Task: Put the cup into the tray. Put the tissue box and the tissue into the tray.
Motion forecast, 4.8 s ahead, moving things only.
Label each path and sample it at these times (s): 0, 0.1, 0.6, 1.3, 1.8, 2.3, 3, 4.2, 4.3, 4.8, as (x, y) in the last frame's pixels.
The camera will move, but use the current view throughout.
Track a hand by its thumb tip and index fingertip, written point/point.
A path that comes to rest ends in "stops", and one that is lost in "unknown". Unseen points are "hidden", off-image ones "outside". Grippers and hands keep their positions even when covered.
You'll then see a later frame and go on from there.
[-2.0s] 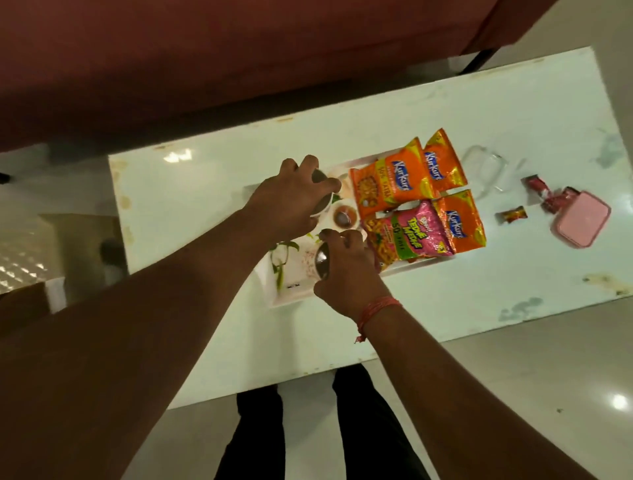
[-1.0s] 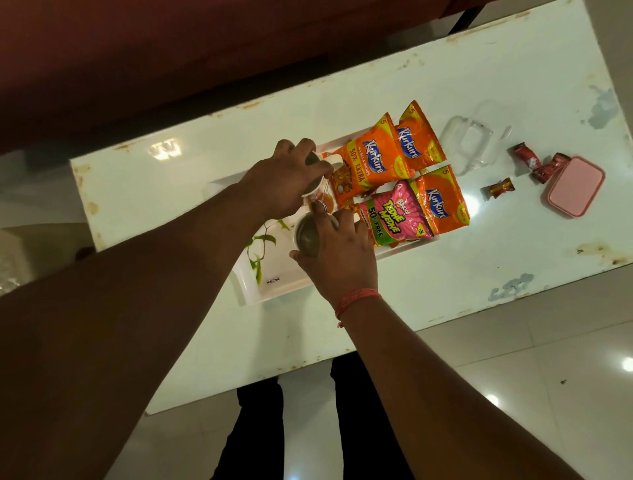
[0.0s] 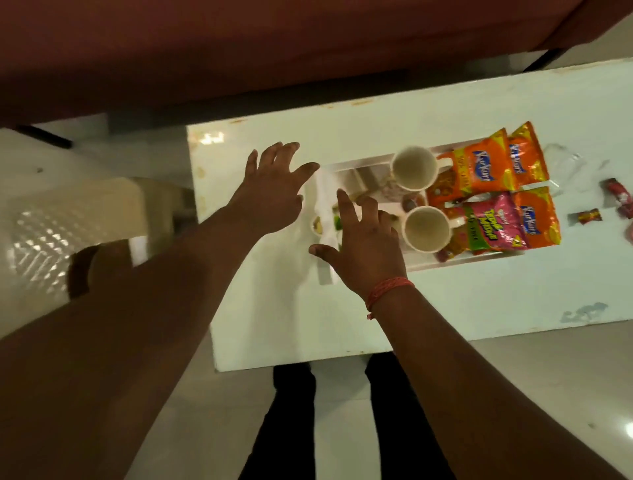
brown wooden tissue holder: (97, 267) (97, 267) (97, 267) (125, 267) (270, 231) (353, 209) (355, 219) stops
white tissues: (137, 250) (137, 250) (137, 250) (137, 250) (137, 250) (137, 250) (137, 250) (179, 263) (211, 257) (330, 209)
left hand: (289, 197)/(303, 163) (259, 206)/(269, 171) (66, 264)/(59, 240) (71, 263)/(103, 256) (255, 229)/(265, 218) (347, 224)/(352, 196) (235, 247)/(238, 224) (167, 265)/(171, 260) (197, 258)/(201, 257) (334, 232)/(339, 240)
right hand: (305, 247)/(337, 193) (274, 254)/(304, 199) (87, 311)/(112, 257) (108, 312)/(116, 255) (262, 269)/(265, 228) (348, 236)/(356, 203) (272, 246)/(281, 207) (194, 260)/(200, 259) (225, 256)/(228, 256) (345, 240)/(339, 221)

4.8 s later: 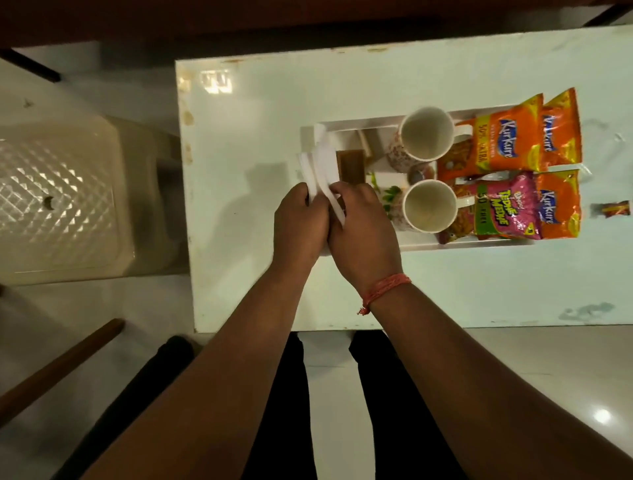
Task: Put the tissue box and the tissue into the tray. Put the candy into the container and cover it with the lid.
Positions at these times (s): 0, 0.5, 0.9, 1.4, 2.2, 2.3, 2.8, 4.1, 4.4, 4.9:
white tissues: (322, 173) (348, 152) (354, 185) (352, 203) (355, 185) stops
small gold-brown wrapped candy: (614, 209) (614, 209) (614, 209) (614, 209) (614, 209) (614, 209) (614, 209) outside outside hidden
left hand: (325, 200)/(329, 209) (366, 159)/(353, 156) (355, 142)/(351, 127) (357, 152)/(346, 133) (362, 228)/(342, 181) (372, 234)/(352, 183) (515, 246)/(505, 191) outside outside outside
right hand: (335, 209)/(332, 187) (360, 224)/(370, 195) (353, 222)/(366, 208) (349, 236)/(369, 225) (383, 242)/(400, 191) (390, 246)/(412, 186) (519, 255)/(561, 194) outside outside outside

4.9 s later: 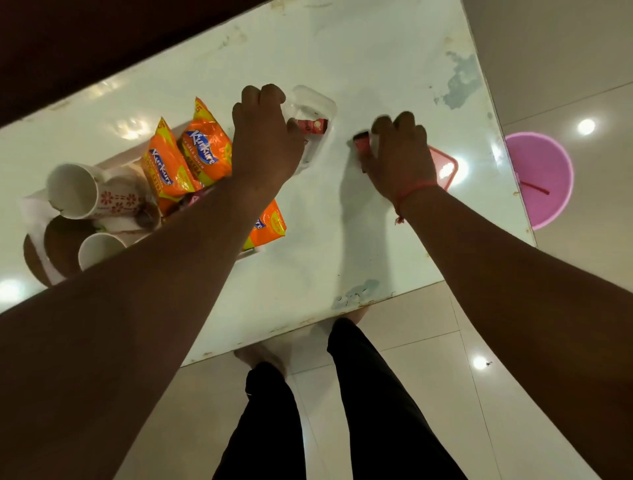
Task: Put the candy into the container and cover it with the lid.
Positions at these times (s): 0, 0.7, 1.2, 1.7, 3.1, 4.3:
red wrapped candy: (363, 144) (312, 123) (309, 127) (309, 127) hidden hidden
pink plastic lid: (441, 169) (441, 169) (441, 169) (358, 184) (317, 127) (306, 152)
left hand: (290, 120)/(281, 97) (271, 114)/(267, 89) (382, 210)/(380, 186) (329, 173)/(345, 186) (291, 118)/(285, 95) (299, 170)/(267, 126)
right hand: (367, 146)/(380, 130) (334, 119)/(338, 89) (439, 187)/(453, 174) (390, 194)/(380, 185) (347, 121)/(347, 107) (332, 142)/(321, 114)

